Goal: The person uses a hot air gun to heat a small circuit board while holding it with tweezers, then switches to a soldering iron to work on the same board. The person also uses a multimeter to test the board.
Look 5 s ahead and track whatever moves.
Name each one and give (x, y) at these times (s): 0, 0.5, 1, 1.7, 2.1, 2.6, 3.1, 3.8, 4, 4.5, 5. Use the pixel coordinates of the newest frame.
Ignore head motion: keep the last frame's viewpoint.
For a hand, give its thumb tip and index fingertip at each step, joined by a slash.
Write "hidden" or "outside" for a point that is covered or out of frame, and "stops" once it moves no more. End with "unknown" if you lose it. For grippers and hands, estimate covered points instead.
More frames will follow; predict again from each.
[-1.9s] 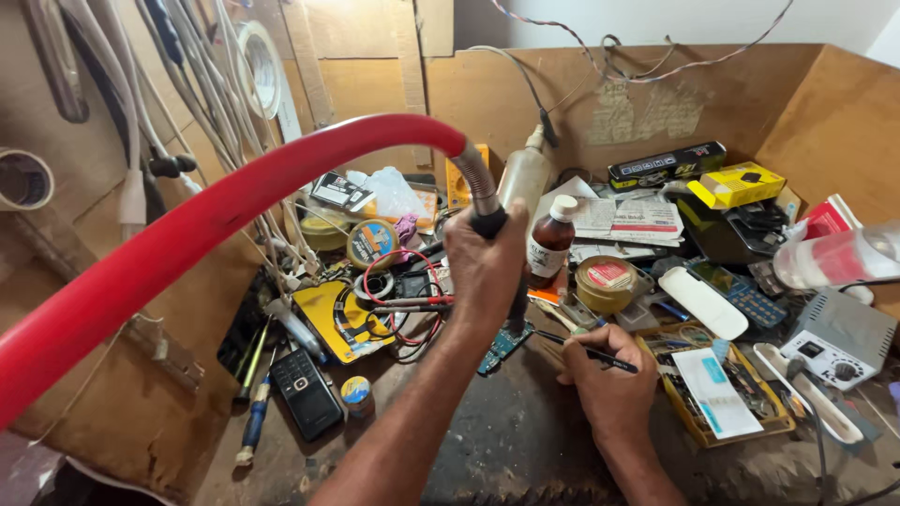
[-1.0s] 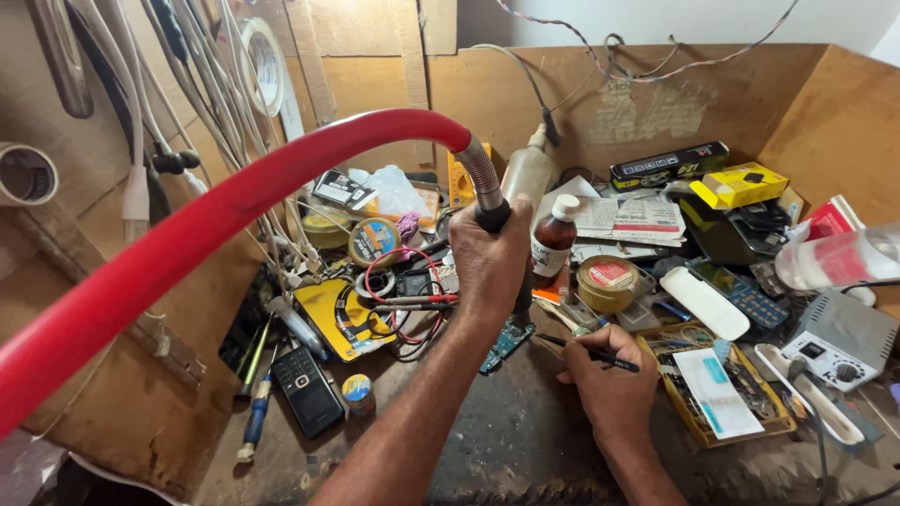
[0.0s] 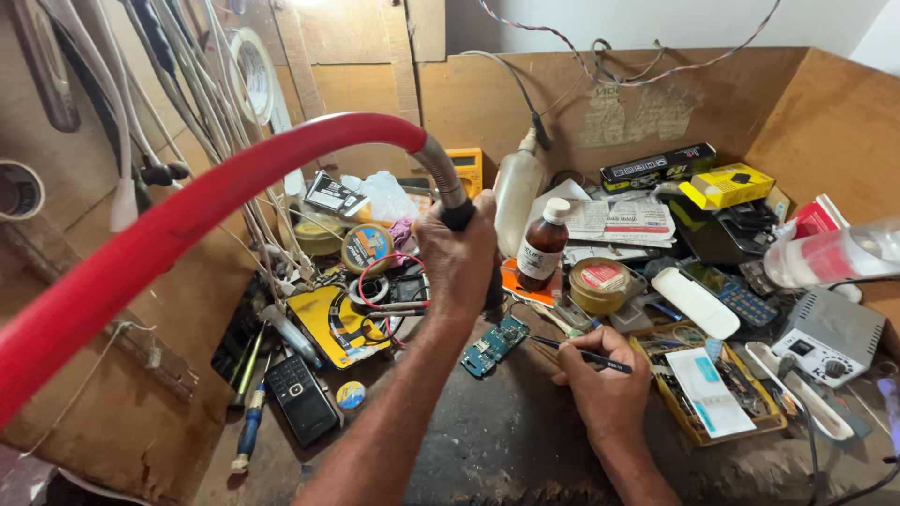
hot air gun with red hose: (470, 243) (476, 252) (486, 253) (480, 249) (476, 246) (476, 251) (484, 254) (472, 249) (484, 254) (487, 250) (478, 248)
left hand: (490, 197)/(494, 231) (495, 210)/(499, 243) (503, 204)/(506, 238) (502, 204)/(504, 238) (497, 204)/(500, 237) (496, 206)/(498, 239) (502, 211)/(501, 242) (491, 208)/(493, 238) (503, 213)/(503, 242) (506, 200)/(504, 234) (495, 202)/(497, 233)

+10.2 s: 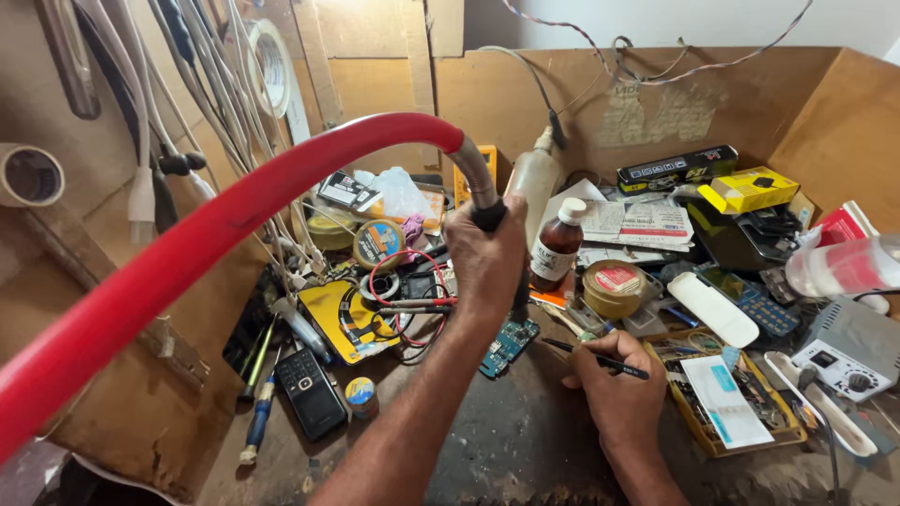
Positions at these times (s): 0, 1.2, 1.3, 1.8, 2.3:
hot air gun with red hose: (498, 243) (482, 320) (490, 336) (523, 365) (454, 344)
black tweezers: (596, 358) (577, 363) (575, 358) (582, 377) (582, 377)
left hand: (518, 194)/(514, 231) (468, 324)/(464, 318) (484, 343)/(474, 331) (504, 412)/(489, 390) (431, 417)/(417, 383)
right hand: (576, 350)/(579, 352) (591, 371)/(598, 359) (584, 373)/(588, 372) (536, 358)/(523, 374) (499, 350)/(470, 373)

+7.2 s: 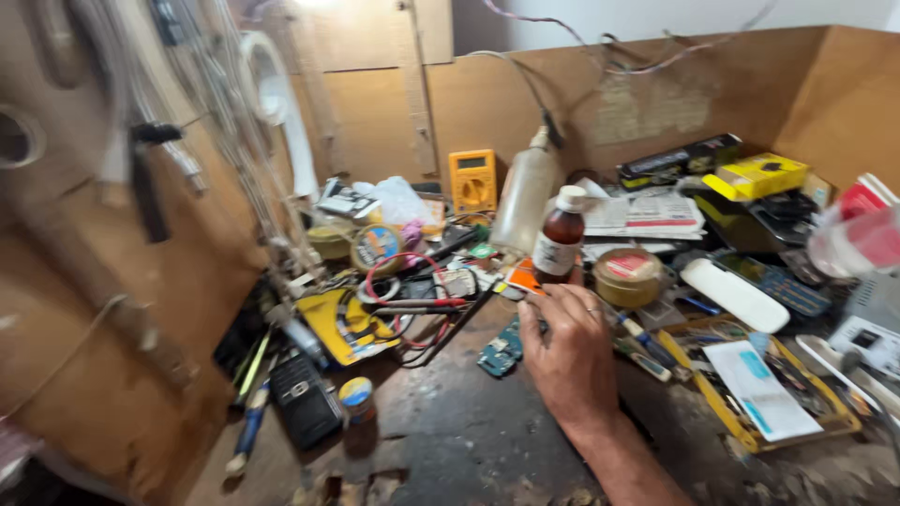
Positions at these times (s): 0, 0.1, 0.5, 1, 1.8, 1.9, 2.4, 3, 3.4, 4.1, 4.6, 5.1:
red multimeter probe: (422, 311) (422, 311) hidden hidden (463, 311) (465, 328) (452, 350) (451, 346) (455, 348) (446, 341) (463, 324) (457, 328)
black multimeter probe: (425, 304) (425, 304) hidden hidden (478, 322) (466, 311) (461, 335) (462, 337) (472, 336) (560, 287) (578, 308) (577, 308)
right hand: (524, 308)/(534, 296) (523, 309)/(532, 296) (529, 306)/(539, 299) (529, 303)/(541, 298) (532, 305)/(544, 301) (533, 306)/(545, 303) (542, 315)/(555, 324) (544, 315)/(551, 313) (538, 317)/(537, 314) (551, 308)/(544, 310) (553, 322)/(555, 321) (550, 321)/(549, 319)

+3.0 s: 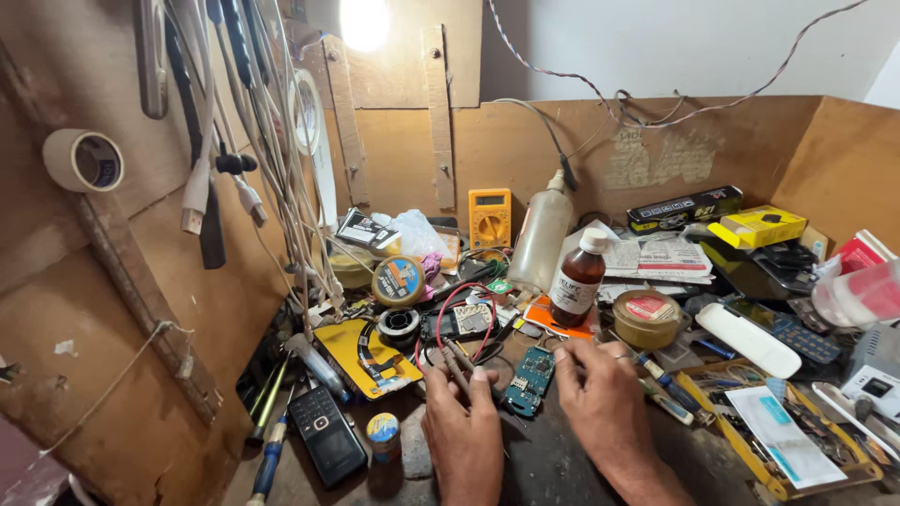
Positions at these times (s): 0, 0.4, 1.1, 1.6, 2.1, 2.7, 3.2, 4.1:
red multimeter probe: (461, 382) (466, 384) (457, 377) (474, 359) stops
black multimeter probe: (472, 372) (483, 372) (569, 325) (586, 347) stops
left hand: (476, 372)/(469, 373) (485, 367)/(478, 366) (459, 353)/(456, 356) (488, 353)/(474, 354) (485, 356)/(471, 359) (493, 358)/(476, 360) stops

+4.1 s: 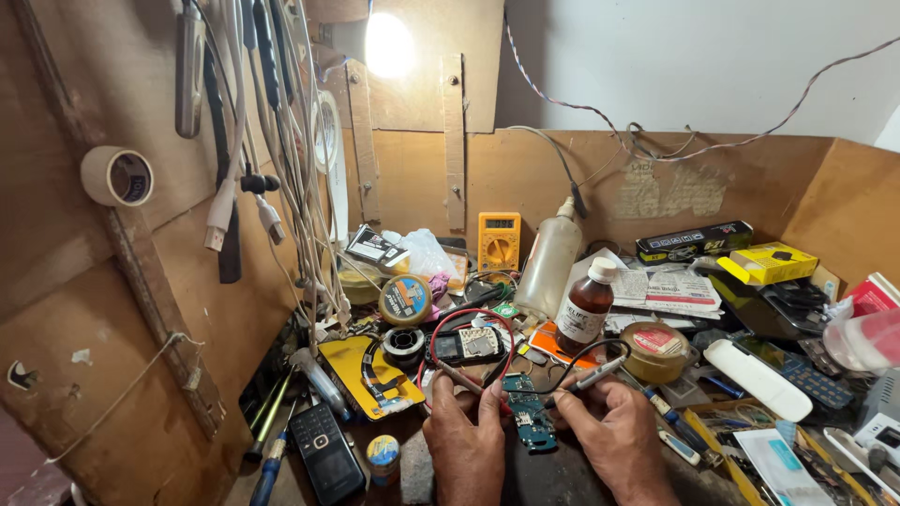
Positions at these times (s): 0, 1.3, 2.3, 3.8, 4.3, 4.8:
black tweezers: hidden hidden hidden (587, 414) (587, 388) (586, 399)
red multimeter probe: (474, 387) (470, 381) (450, 348) (450, 366) stops
black multimeter probe: (588, 381) (598, 366) (472, 352) (458, 340) stops
left hand: (496, 385)/(477, 380) (491, 374)/(475, 373) (475, 350)/(467, 357) (508, 424)/(498, 375) (530, 424)/(506, 379) (518, 432)/(505, 385)
right hand: (561, 395)/(560, 391) (569, 383)/(570, 366) (576, 367)/(576, 363) (604, 433)/(610, 416) (598, 408)/(605, 390) (597, 416)/(601, 396)

